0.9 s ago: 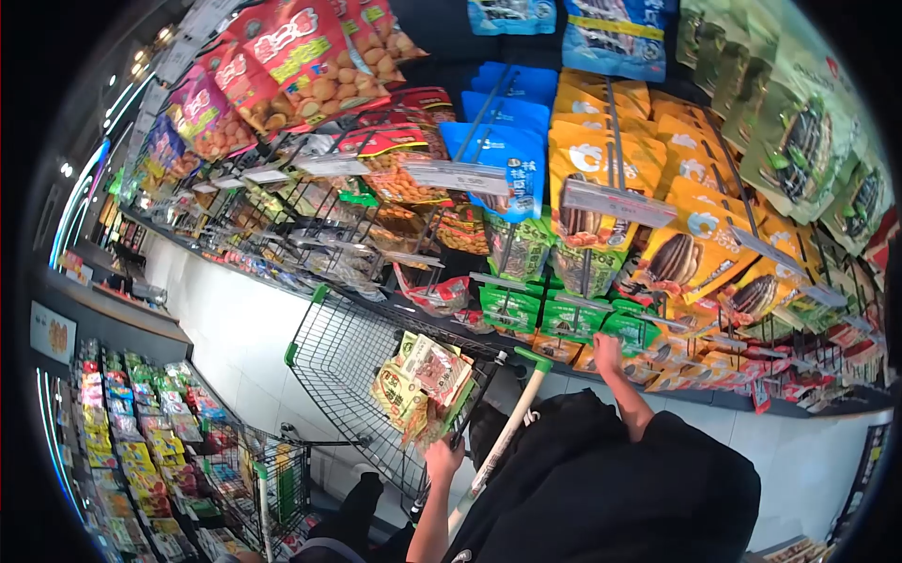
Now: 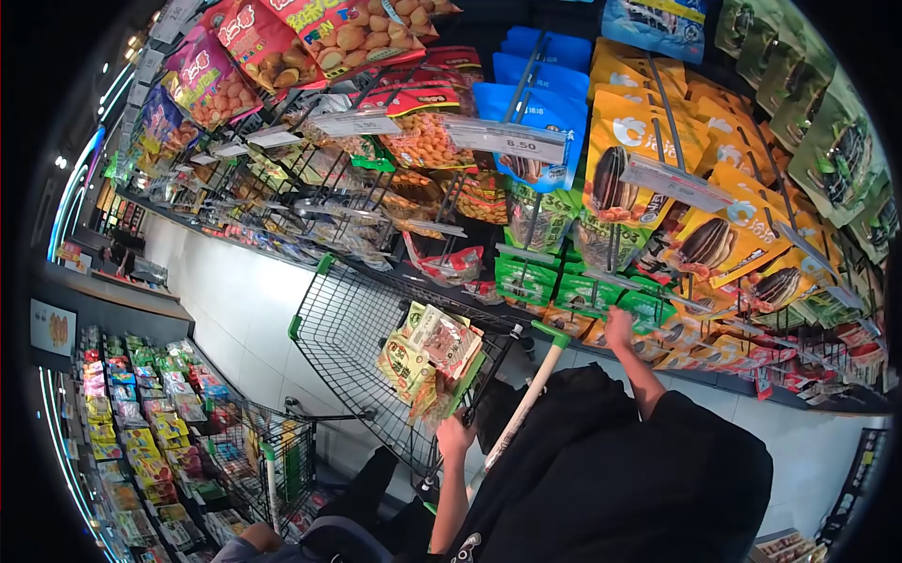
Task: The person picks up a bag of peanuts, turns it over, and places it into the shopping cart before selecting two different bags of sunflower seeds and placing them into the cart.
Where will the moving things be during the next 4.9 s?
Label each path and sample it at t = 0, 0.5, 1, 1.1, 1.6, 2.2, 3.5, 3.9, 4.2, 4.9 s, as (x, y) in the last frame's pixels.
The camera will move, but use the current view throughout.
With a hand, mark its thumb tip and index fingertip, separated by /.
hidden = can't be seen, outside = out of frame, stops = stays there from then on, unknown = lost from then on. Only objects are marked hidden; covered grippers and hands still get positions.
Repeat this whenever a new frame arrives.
wire shopping cart with green trim: (402, 366) (382, 356) (352, 341) (346, 339) (325, 337) (308, 334) (280, 302) (266, 295) (256, 292) (237, 283)
left hand: (473, 417)/(465, 413) (454, 409)/(446, 402) (419, 397)/(412, 390) (412, 395)/(406, 386) (385, 383)/(380, 378) (372, 377)/(367, 373) (324, 354)/(322, 351) (307, 345)/(305, 342) (293, 337)/(292, 334) (267, 314)/(267, 315)
right hand: (610, 318)/(609, 305) (609, 311)/(609, 304) (608, 314)/(614, 305) (608, 313)/(618, 305) (531, 312)/(534, 300) (391, 320)/(399, 314) (341, 305)/(344, 291) (319, 298)/(323, 285) (306, 292)/(307, 280) (280, 273)/(280, 265)

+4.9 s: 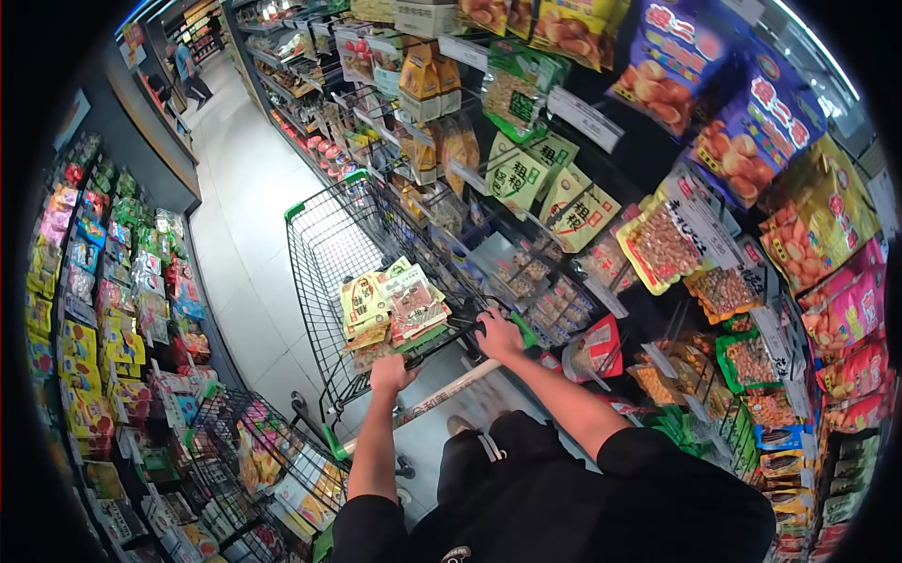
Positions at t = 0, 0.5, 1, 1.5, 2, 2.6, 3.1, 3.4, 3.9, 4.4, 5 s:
wire shopping cart with green trim: (378, 289) (355, 262) (322, 220) (296, 185) (279, 166) (266, 150) (261, 138) (253, 129) (238, 116) (230, 105) (227, 96)
left hand: (418, 370)/(408, 363) (395, 342)/(387, 336) (348, 296)/(346, 290) (310, 248)/(311, 246) (293, 218)/(295, 216) (280, 194)/(283, 194) (268, 179)/(272, 177) (258, 165)/(261, 166) (244, 145)/(244, 148) (235, 127)/(236, 129) (231, 114)/(232, 115)
right hand: (477, 334)/(480, 321) (451, 306)/(456, 294) (400, 257)/(407, 244) (357, 213)/(363, 203) (330, 182)/(340, 176) (313, 157)/(321, 154) (300, 143)/(308, 140) (287, 132)/(295, 129) (269, 115)/(276, 113) (258, 102)/(264, 101) (251, 91)/(256, 90)

